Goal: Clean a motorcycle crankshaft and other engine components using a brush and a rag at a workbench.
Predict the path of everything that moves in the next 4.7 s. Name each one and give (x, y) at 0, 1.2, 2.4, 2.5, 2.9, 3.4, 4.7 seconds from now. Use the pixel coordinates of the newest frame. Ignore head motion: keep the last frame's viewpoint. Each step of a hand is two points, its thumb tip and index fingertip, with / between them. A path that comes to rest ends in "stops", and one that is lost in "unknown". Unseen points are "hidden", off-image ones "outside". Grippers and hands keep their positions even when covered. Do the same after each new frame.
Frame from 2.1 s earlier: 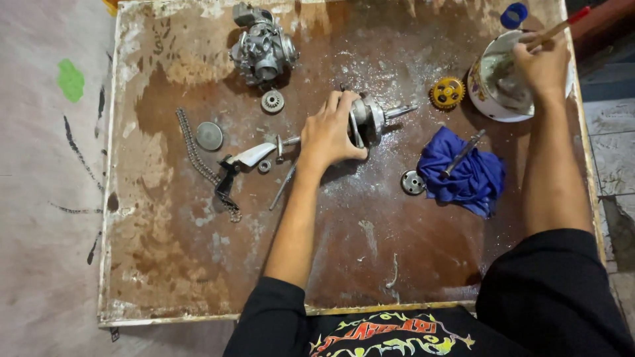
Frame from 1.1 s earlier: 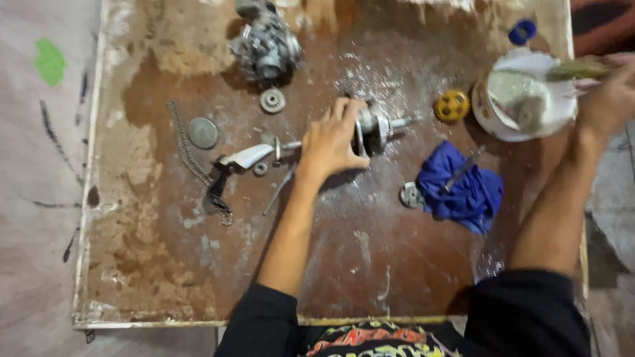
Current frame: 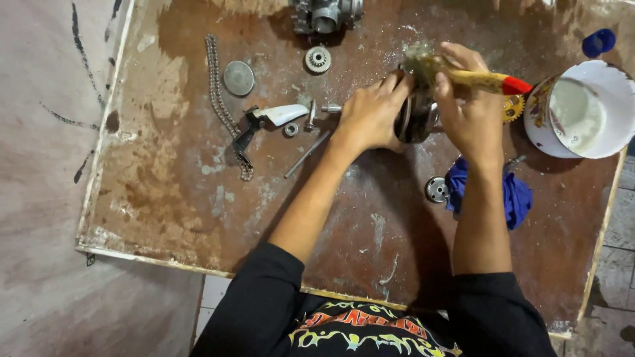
steel crankshaft: (411, 112) (409, 111) (415, 97) (416, 100) (416, 97) (411, 100) (419, 103)
wooden paintbrush with red tip: (464, 78) (465, 150) (441, 127) (435, 141) (429, 140) (448, 115) (515, 89)
left hand: (399, 152)/(407, 75) (392, 136)/(402, 82) (389, 97)/(417, 53) (388, 108)/(414, 49) (382, 103)/(409, 48) (375, 112)/(411, 62) (410, 141)/(422, 62)
right hand: (445, 76)/(449, 57) (434, 131)/(426, 136) (435, 102)/(430, 109) (426, 113)/(425, 125) (427, 108)/(424, 116) (431, 98)/(432, 116) (504, 62)/(473, 73)

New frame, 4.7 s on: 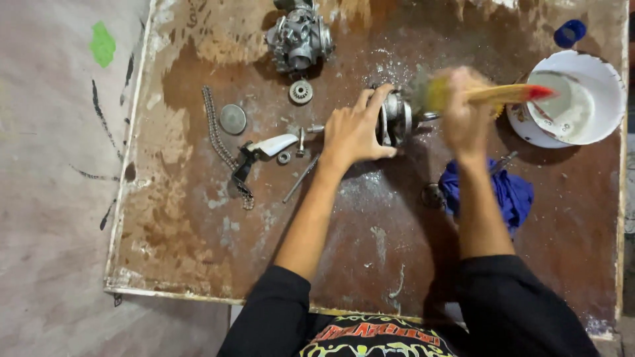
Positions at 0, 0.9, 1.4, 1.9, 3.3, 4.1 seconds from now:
steel crankshaft: (393, 120) (392, 118) (386, 115) (387, 119) (377, 105) (383, 87)
wooden paintbrush with red tip: (476, 94) (501, 93) (456, 145) (431, 143) (421, 115) (424, 121)
left hand: (393, 155)/(388, 84) (397, 154)/(383, 84) (397, 152)/(369, 77) (368, 143)/(375, 88) (377, 116)/(381, 72) (376, 119)/(372, 49)
right hand: (459, 72)/(436, 86) (487, 68)/(460, 78) (445, 115)/(421, 117) (418, 126)/(403, 129) (412, 92)/(405, 101) (405, 110)/(407, 131)

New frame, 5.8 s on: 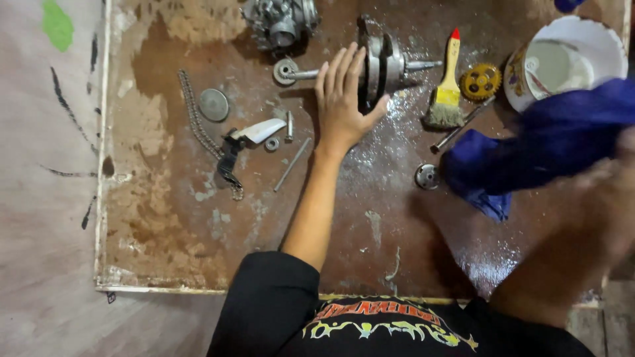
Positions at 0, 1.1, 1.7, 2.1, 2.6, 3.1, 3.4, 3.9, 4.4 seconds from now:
steel crankshaft: (378, 69) hidden (364, 81) (370, 81) (378, 80) (370, 85) (368, 81) (375, 79) (381, 72)
blue rag: hidden (444, 123) (451, 131) (447, 129) (426, 123) (454, 127) (450, 133) (428, 117) (428, 133)
left hand: (391, 97)/(361, 49) (364, 92)/(354, 58) (348, 95)/(354, 74) (349, 92)/(354, 64) (380, 99)/(357, 53) (391, 120)/(357, 66) (393, 106)/(352, 60) (357, 94)/(353, 66) (388, 90)/(354, 63)

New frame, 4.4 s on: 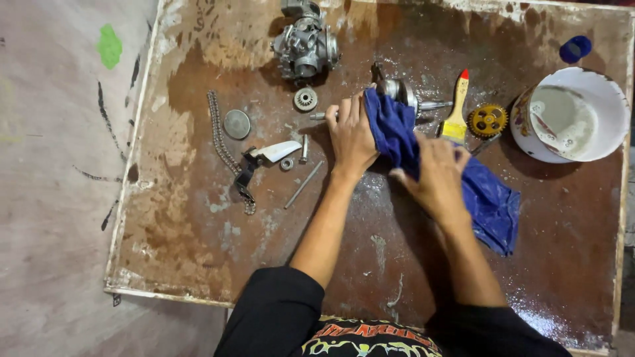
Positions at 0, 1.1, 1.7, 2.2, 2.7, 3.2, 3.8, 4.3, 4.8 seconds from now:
steel crankshaft: (395, 103) (407, 133) stops
blue rag: (437, 162) (548, 183) (430, 167) (447, 192) (601, 150) outside outside (603, 91) (610, 66)
left hand: (401, 120)/(370, 94) (512, 168)/(529, 153) (397, 110)/(408, 146) (419, 196)/(418, 167) (577, 162)/(587, 138) (632, 38)/outside outside (585, 57)/(611, 43) (582, 66)/(588, 56)
right hand: (398, 174)/(421, 138) (626, 214)/outside (429, 173)/(435, 144) (455, 180)/(464, 148) (613, 163)/outside (611, 123)/outside outside (632, 71)/outside unknown

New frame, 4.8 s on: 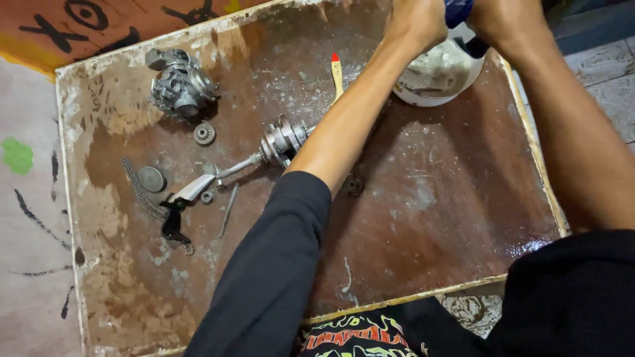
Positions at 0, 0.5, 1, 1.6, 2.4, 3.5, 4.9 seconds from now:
blue rag: (457, 12) outside outside (457, 1) outside (420, 184) (391, 237)
left hand: (434, 22)/(436, 11) (469, 9)/outside (474, 37)/(474, 19) (436, 23)/outside (437, 15)/outside (383, 165)/(385, 149) (299, 254)/(309, 214)

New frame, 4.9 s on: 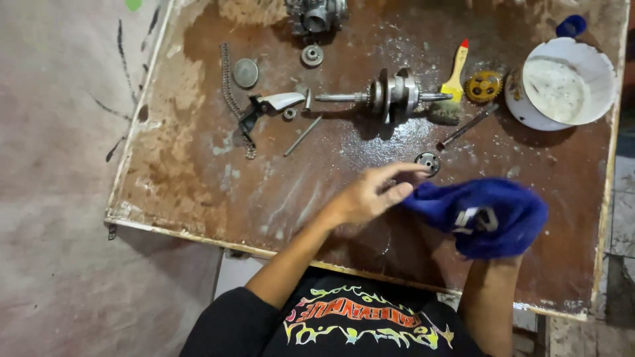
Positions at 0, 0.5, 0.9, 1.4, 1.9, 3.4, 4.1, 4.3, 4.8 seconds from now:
steel crankshaft: (394, 95) (402, 107) (401, 95) (392, 93) (404, 96) (401, 85) (402, 95) (402, 93) (392, 88)
blue rag: (481, 215) (430, 136) (423, 127) (420, 128) (449, 140) (430, 151) (427, 156) (429, 158) (469, 133)
left hand: (407, 184)/(422, 159) (391, 133)/(396, 71) (399, 116)/(400, 58) (395, 115)/(393, 55) (401, 115)/(398, 62) (395, 119)/(401, 57) (391, 121)/(401, 61) (392, 121)/(403, 59) (395, 117)/(399, 57)
right hand: (459, 184)/(455, 168) (422, 128)/(428, 107) (402, 88)/(405, 75) (403, 85)/(410, 73) (427, 119)/(433, 97) (416, 97)/(420, 77) (415, 95)/(422, 89) (418, 94)/(422, 88) (449, 79)/(451, 69)

